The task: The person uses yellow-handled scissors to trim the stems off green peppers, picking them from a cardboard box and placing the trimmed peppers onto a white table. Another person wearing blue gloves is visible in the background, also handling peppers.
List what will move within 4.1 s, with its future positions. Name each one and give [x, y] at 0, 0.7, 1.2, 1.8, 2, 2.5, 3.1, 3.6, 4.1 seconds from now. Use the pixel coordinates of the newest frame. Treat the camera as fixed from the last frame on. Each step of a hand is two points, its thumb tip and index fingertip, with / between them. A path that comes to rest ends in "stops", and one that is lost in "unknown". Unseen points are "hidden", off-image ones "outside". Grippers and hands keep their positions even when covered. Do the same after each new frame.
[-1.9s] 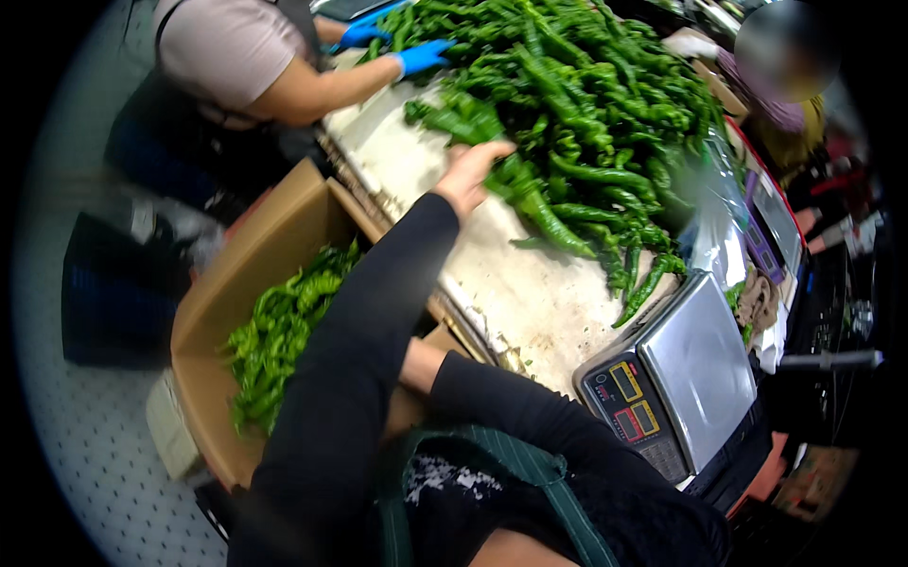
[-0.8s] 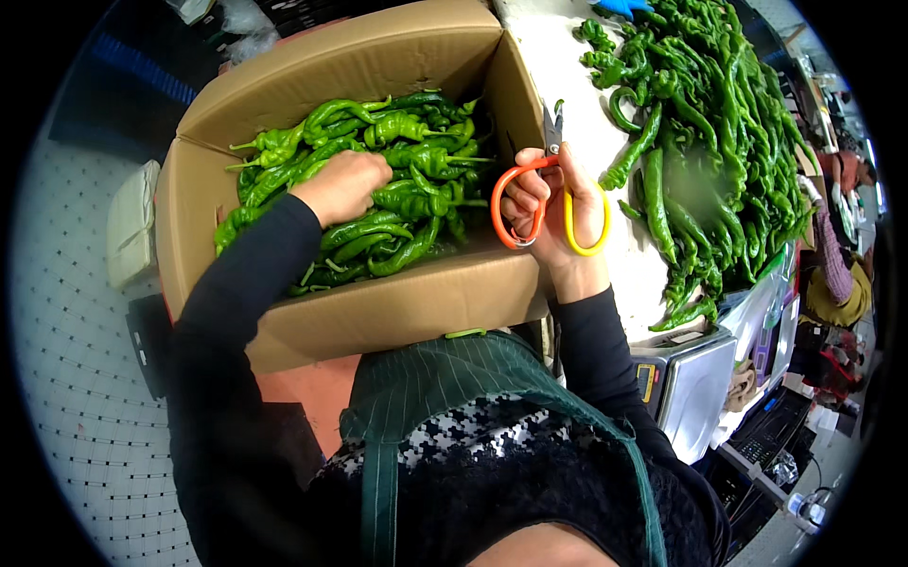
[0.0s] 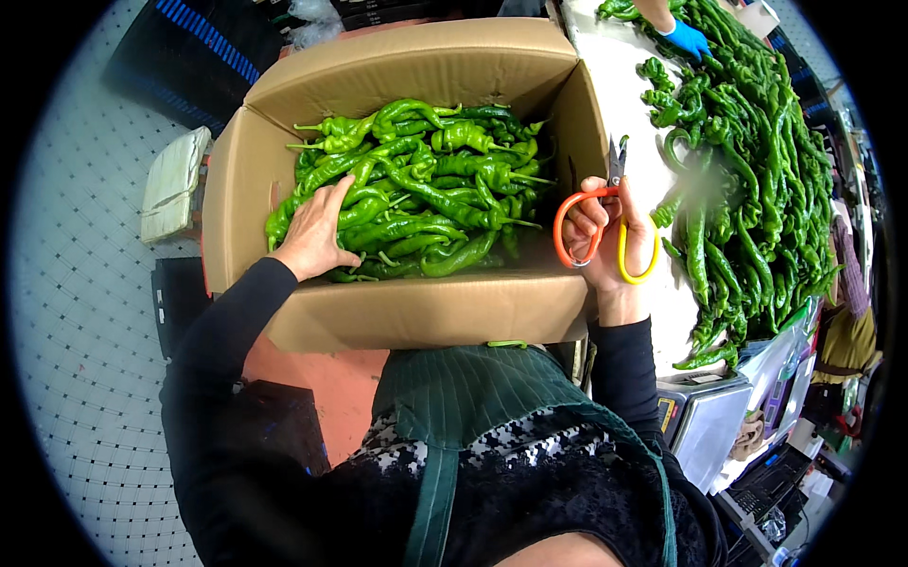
scissors with yellow and orange handles: [613, 203] [609, 203] [607, 202] [610, 200] [609, 201] [608, 203] [606, 202] [601, 202] [512, 205]
bunch of green peppers: [338, 215] [338, 215] [341, 213] [345, 215] [342, 216] [352, 207] [339, 184] [280, 84] [307, 86]
left hand: [354, 258]/[351, 172] [348, 264]/[354, 193] [345, 256]/[348, 193] [354, 250]/[351, 195] [357, 260]/[355, 197] [352, 241]/[354, 194] [331, 214]/[337, 170] [216, 76]/[271, 49] [230, 95]/[272, 74]
right hand: [630, 181]/[590, 184] [624, 184]/[587, 187] [622, 183]/[584, 186] [622, 181]/[584, 185] [622, 182]/[583, 185] [619, 182]/[581, 188] [618, 182]/[580, 187] [603, 182]/[566, 190] [502, 181]/[462, 224]

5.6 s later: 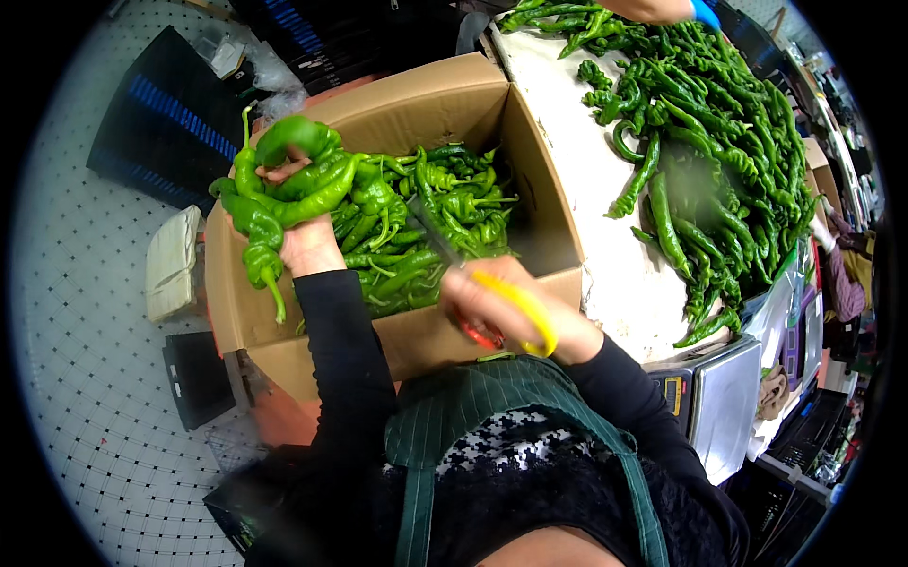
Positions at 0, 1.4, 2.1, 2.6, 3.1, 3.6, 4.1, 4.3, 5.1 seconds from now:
scissors with yellow and orange handles: [472, 281] [463, 253] [459, 248] [464, 261] [485, 192] [501, 229] [491, 225] [509, 249] [552, 205]
bunch of green peppers: [284, 184] [314, 168] [285, 163] [297, 150] [367, 175] [421, 166] [597, 62] [666, 77] hidden
left hand: [225, 190]/[243, 159] [245, 176]/[280, 140] [284, 173]/[263, 152] [302, 167]/[284, 136] [348, 242]/[371, 164] [401, 229]/[392, 156] [598, 9]/[599, 19] [674, 28]/[679, 40] [364, 242]/[338, 203]
right hand: [451, 273]/[472, 306] [436, 261]/[481, 251] [439, 226]/[430, 270] [454, 242]/[459, 299] [446, 190]/[489, 216] [507, 177]/[465, 234] [500, 183]/[457, 213] [490, 193]/[453, 192] [561, 176]/[523, 204]

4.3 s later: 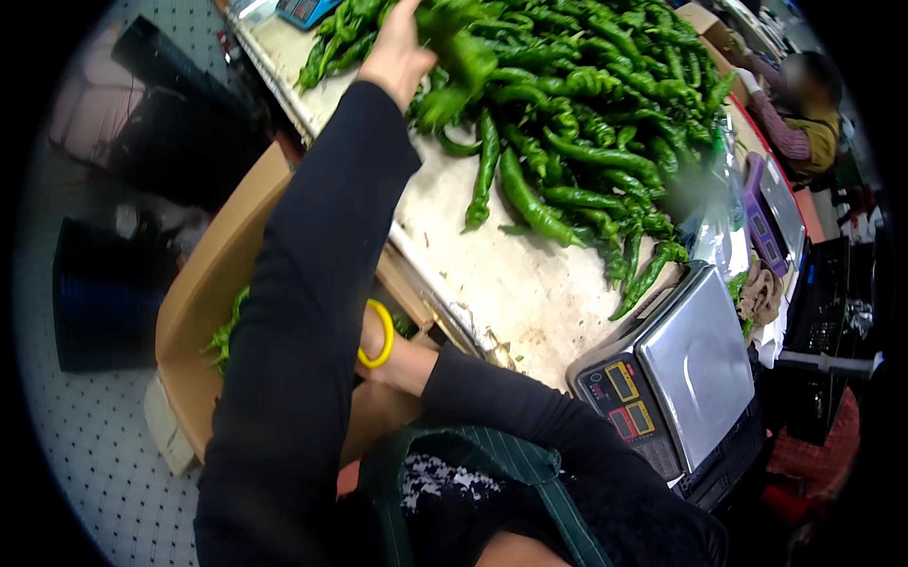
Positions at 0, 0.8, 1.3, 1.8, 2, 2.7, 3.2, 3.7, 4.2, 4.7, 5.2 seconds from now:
scissors with yellow and orange handles: [372, 329] [372, 282] stops
bunch of green peppers: hidden [268, 337] [268, 337] [273, 333] [233, 324] [300, 315] [316, 310] [313, 308] [314, 315] [315, 317] [323, 312]
left hand: outside [282, 356]/[250, 329] [287, 362]/[257, 337] [281, 360]/[252, 323] [249, 349]/[218, 307] [313, 349]/[298, 291] [327, 351]/[309, 285] [326, 349]/[306, 285] [314, 359]/[307, 297] [317, 364]/[307, 293] [326, 359]/[313, 295]
right hand: [325, 292]/[301, 303] [367, 248]/[348, 294] [352, 264]/[350, 300] [349, 271]/[352, 303] [347, 274]/[352, 307] [347, 278]/[351, 306] stops

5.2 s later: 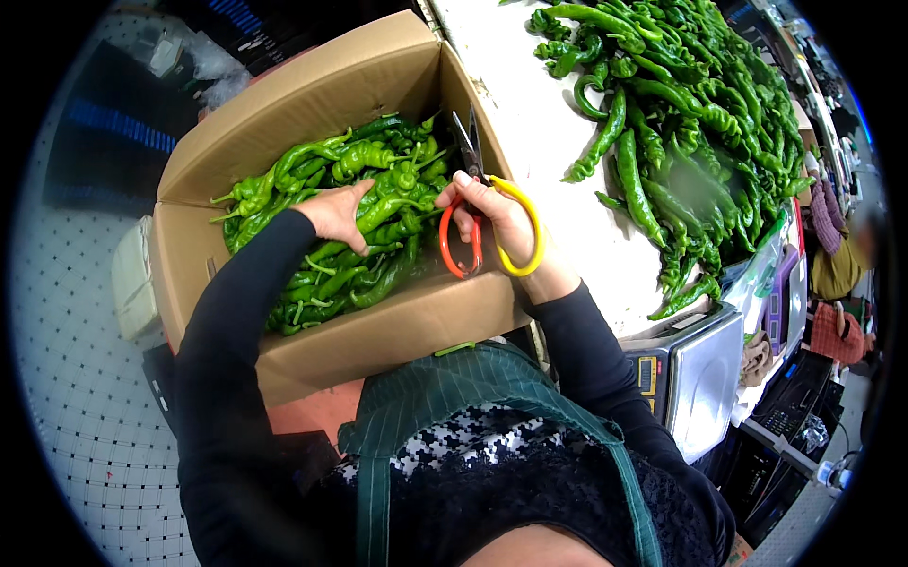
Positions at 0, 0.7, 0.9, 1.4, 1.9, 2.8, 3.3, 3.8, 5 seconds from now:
scissors with yellow and orange handles: [481, 191] [484, 187] [487, 187] [484, 188] [483, 186] [434, 180] [408, 221] [402, 253] [490, 262]
bunch of green peppers: [383, 201] [358, 175] [338, 154] [291, 200] [305, 204] [262, 151] [272, 155] [290, 158] [327, 158]
left hand: [362, 254]/[366, 181] [340, 223]/[336, 153] [302, 199]/[298, 125] [291, 251]/[269, 199] [305, 262]/[279, 208] [260, 231]/[227, 175] [270, 227]/[231, 166] [279, 225]/[242, 163] [274, 166]/[307, 108]
right hand: [459, 175]/[443, 207] [463, 171]/[442, 201] [468, 172]/[445, 199] [463, 174]/[444, 201] [460, 174]/[443, 199] [396, 171]/[432, 197] [372, 229]/[428, 219] [380, 253]/[411, 292] [528, 206]/[466, 297]

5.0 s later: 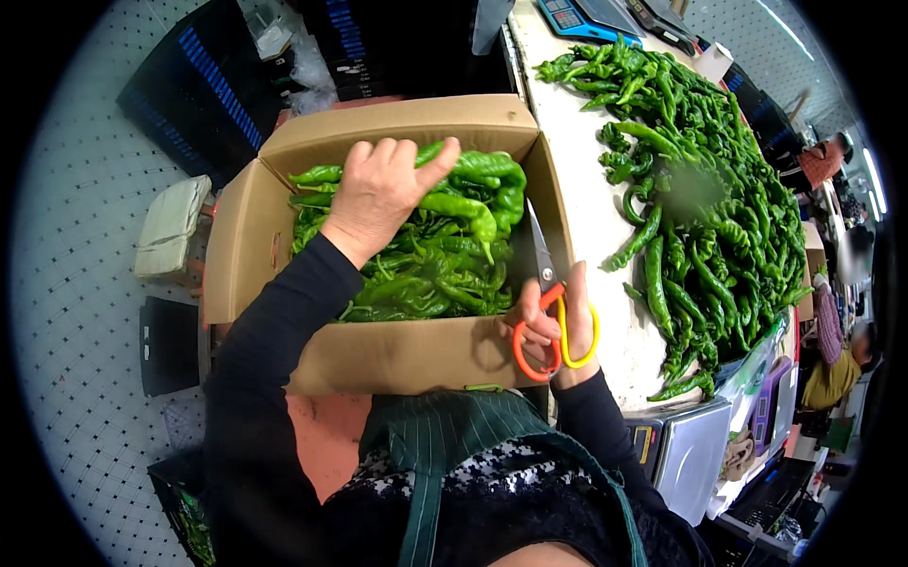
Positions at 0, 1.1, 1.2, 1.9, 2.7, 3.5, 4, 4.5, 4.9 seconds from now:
scissors with yellow and orange handles: [550, 295] [545, 309] [545, 308] [582, 273] [577, 268] stops
single green pepper: hidden hidden hidden hidden [360, 227] [383, 193] [447, 83] hidden hidden
left hand: [403, 171]/[452, 139] [693, 103]/[686, 88] [700, 103]/[694, 87] [365, 233]/[369, 205] [354, 271]/[349, 236] [363, 216]/[369, 197] [439, 82]/[449, 38] [357, 269]/[346, 217] [360, 269]/[353, 216]
right hand: [584, 262]/[529, 315] [558, 283]/[518, 324] [558, 283]/[517, 326] [610, 254]/[575, 276] [604, 242]/[571, 266] [596, 246]/[562, 264] [590, 251]/[556, 272] [595, 243]/[561, 265] [595, 242]/[569, 270]

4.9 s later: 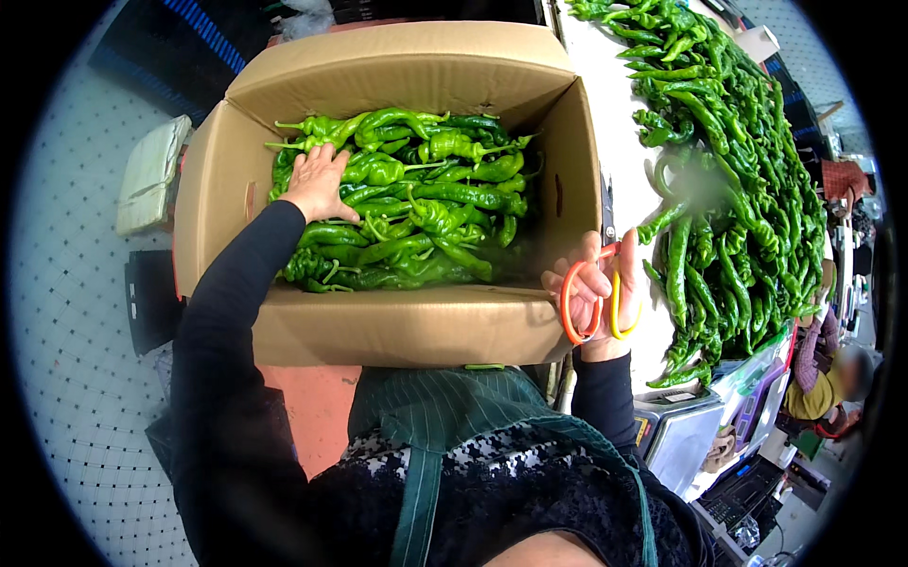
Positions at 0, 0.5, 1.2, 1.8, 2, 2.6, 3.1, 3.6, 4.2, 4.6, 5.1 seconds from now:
scissors with yellow and orange handles: [606, 259] [607, 262] [608, 261] [607, 259] [607, 260] [605, 259] [604, 260] [513, 204] [511, 224] [449, 208] [475, 178]
bunch of green peppers: [365, 172] [365, 172] [365, 172] [360, 183] [358, 184] [359, 187] [324, 139] [392, 134] [196, 98] [248, 134] [299, 182]
left hand: [352, 216]/[344, 154] [339, 199]/[353, 154] [334, 189]/[343, 163] [333, 226]/[345, 169] [331, 221]/[337, 169] [334, 223]/[333, 168] [300, 184]/[299, 123] [346, 169]/[342, 99] [202, 76]/[217, 64] [218, 110]/[254, 91] [251, 150]/[280, 123]
right hand: [634, 229]/[603, 262] [637, 234]/[598, 254] [636, 233]/[600, 256] [635, 231]/[599, 257] [634, 232]/[596, 254] [634, 232]/[597, 254] [632, 234]/[586, 247] [482, 189]/[512, 221] [523, 192]/[466, 236] [408, 197]/[445, 232] [465, 126]/[448, 198]

